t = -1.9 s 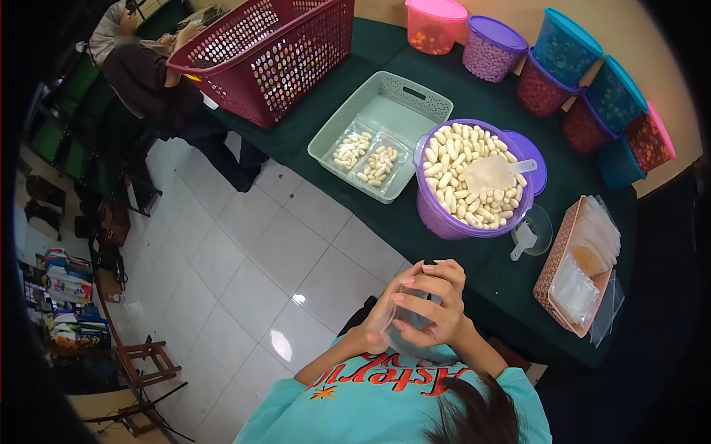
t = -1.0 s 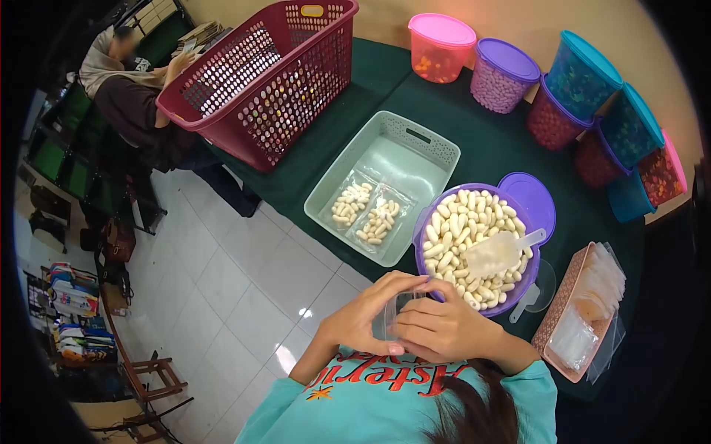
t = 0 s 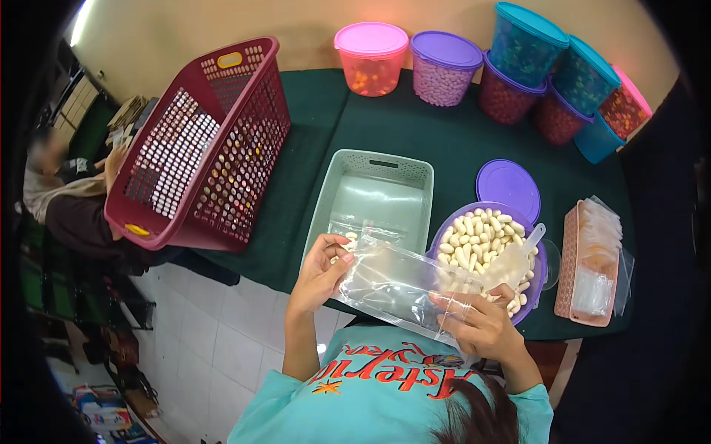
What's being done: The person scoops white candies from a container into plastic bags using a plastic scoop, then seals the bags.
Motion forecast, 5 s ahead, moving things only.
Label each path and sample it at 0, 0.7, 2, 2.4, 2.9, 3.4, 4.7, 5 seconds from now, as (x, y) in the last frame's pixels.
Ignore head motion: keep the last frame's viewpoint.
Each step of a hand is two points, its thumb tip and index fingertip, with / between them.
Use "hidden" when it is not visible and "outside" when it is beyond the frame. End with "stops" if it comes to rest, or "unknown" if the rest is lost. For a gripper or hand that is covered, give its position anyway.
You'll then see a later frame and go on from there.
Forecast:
clear plastic zip bag: (400, 289) (385, 307) (427, 318) (433, 324) (434, 316) (419, 300) (438, 271) (452, 279)
large translucent plastic scoop: (511, 264) (511, 264) (536, 217) (514, 220) (514, 230) (513, 238) (507, 248) (479, 266)
left hand: (351, 256)/(347, 243) (365, 346)/(415, 283) (432, 353)/(426, 288) (445, 357)/(430, 293) (443, 350)/(431, 286) (424, 338)/(421, 269) (450, 299)/(447, 239) (463, 303)/(455, 246)
right hand: (450, 325)/(452, 329) (395, 340)/(397, 339) (548, 237)/(540, 209) (531, 228)/(519, 204) (529, 248)/(520, 219) (519, 255)/(516, 221) (521, 272)/(522, 225) (504, 276)/(494, 250)

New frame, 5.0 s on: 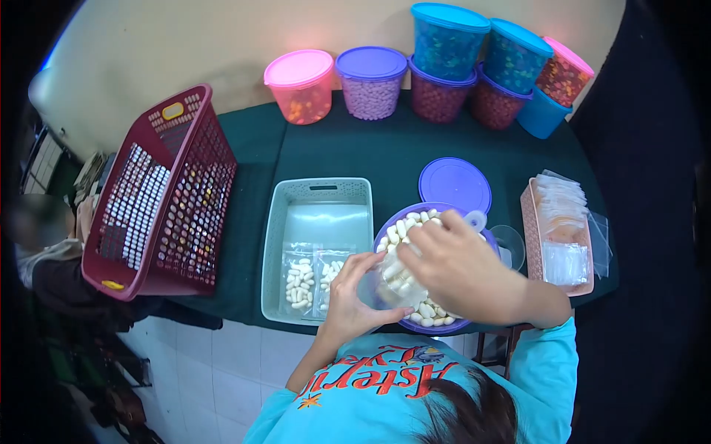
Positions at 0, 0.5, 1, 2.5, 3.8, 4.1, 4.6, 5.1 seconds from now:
clear plastic zip bag: (387, 286) (330, 327) (339, 331) (331, 296) (355, 301) (365, 304) (370, 314) (364, 310)
large translucent plastic scoop: (409, 270) (405, 204) (392, 227) (429, 295) (476, 274) (468, 271) stops
left hand: (405, 308)/(383, 255) (333, 337)/(317, 285) (340, 352)/(327, 296) (316, 318)/(347, 262) (352, 326)/(350, 265) (367, 329)/(356, 271) (380, 342)/(357, 283) (367, 337)/(355, 277)
right hand: (434, 275)/(415, 251) (417, 208)/(404, 212) (399, 232)/(396, 244) (437, 278)/(450, 292) (477, 297)/(493, 268) (464, 294)/(479, 254) (434, 276)/(439, 243) (418, 263)/(419, 251)

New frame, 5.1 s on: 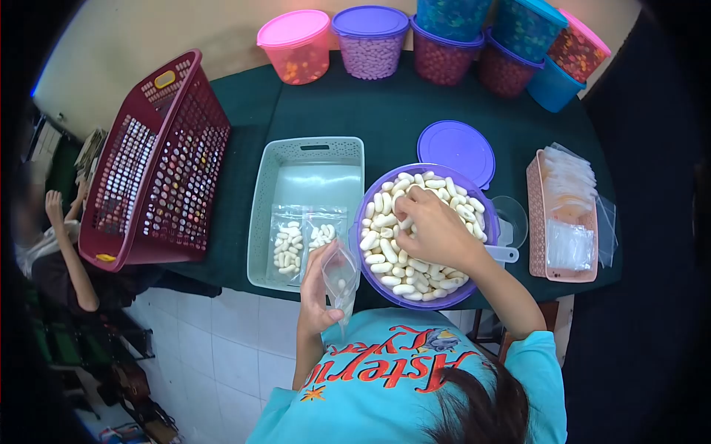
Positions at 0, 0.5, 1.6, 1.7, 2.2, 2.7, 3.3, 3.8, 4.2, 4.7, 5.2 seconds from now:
clear plastic zip bag: (340, 282) (321, 268) (345, 262) (352, 262) (376, 272) (301, 296) (309, 287) (327, 286) (321, 272) (327, 273) (317, 278)
large translucent plastic scoop: (458, 251) (453, 255) (448, 244) (451, 243) (410, 252) (457, 236) (454, 251) (446, 254) (485, 254) (508, 212) (478, 203)
left hand: (339, 313)/(334, 244) (313, 301)/(326, 231) (355, 301)/(347, 223) (365, 300)/(351, 223) (394, 304)/(364, 233) (287, 320)/(289, 241) (247, 262)/(309, 236) (329, 319)/(338, 285) (326, 297)/(329, 275) (340, 301)/(335, 273) (335, 300)/(323, 274)
right hand: (404, 232)/(406, 218) (450, 280)/(455, 258) (513, 253)/(496, 265) (519, 248)/(501, 260) (495, 207)/(490, 229) (550, 212)/(532, 227) (512, 248)/(515, 237) (472, 252)/(471, 243) (514, 255)/(511, 243) (529, 210)/(530, 199) (497, 193)/(497, 193)

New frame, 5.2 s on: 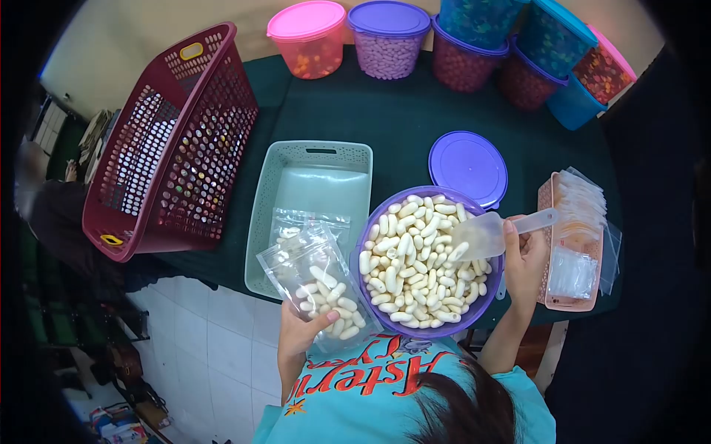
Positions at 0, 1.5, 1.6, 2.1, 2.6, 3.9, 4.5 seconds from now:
clear plastic zip bag: (319, 289) (343, 283) (340, 282) (339, 290) (346, 298) (343, 318) (304, 327)
large translucent plastic scoop: (487, 234) (462, 249) (448, 253) (442, 250) (429, 256) (400, 234) (329, 282)
left hand: (335, 312)/(325, 284) (310, 248)/(352, 267) (308, 248)/(349, 267) (304, 261)/(348, 274) (308, 277)/(352, 278) (310, 292)/(354, 304) (285, 315)/(330, 301)
right hand: (507, 224)/(507, 223) (492, 245)/(489, 241) (478, 244)/(477, 239) (471, 233)/(465, 226) (450, 236)/(442, 230) (422, 202)/(418, 201) (323, 277)/(348, 251)

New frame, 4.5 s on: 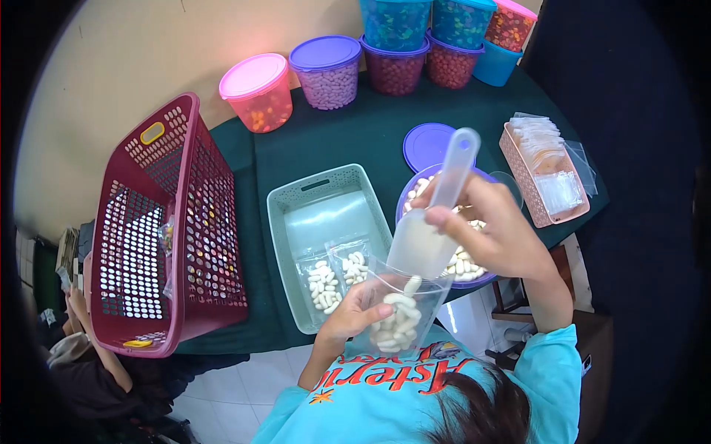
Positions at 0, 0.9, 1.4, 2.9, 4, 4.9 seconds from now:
clear plastic zip bag: (402, 311) (389, 285) (469, 289) (472, 340) (340, 328) (350, 274)
large translucent plastic scoop: (425, 235) (472, 210) stops
left hand: (386, 304)/(408, 281) (372, 295)/(382, 261) (443, 287)/(447, 272) (467, 343)/(463, 341) (336, 319)/(336, 316) (318, 252)/(332, 250)
right hand: (435, 216)/(433, 199) (431, 289)/(430, 253) (490, 278)/(478, 265) (484, 334)/(485, 329) (351, 319)/(356, 314) (383, 302)/(387, 283)

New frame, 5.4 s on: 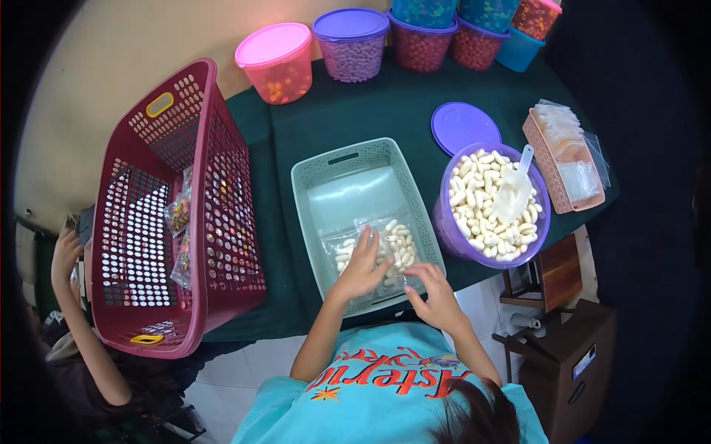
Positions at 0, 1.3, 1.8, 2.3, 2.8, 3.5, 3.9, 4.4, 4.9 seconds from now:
clear plastic zip bag: (389, 255) (415, 262) stops
clear plastic zip bag: hidden hidden hidden hidden (588, 176) (588, 176) (587, 178) (594, 233) (558, 299)
left hand: (392, 259)/(372, 230) (454, 323)/(440, 320) (558, 297)/(548, 293) (592, 253)/(587, 247) (596, 204)/(591, 199) (596, 198)/(588, 193) (594, 215)/(587, 210) (613, 260)/(580, 225) (560, 338)/(544, 278)
right hand: (410, 288)/(409, 272) (473, 297)/(468, 285) (561, 285)/(557, 274) (605, 255)/(603, 249) (608, 195)/(605, 187) (582, 191)/(584, 168) (595, 174)/(594, 172) (590, 215)/(587, 218) (557, 276)/(554, 275)

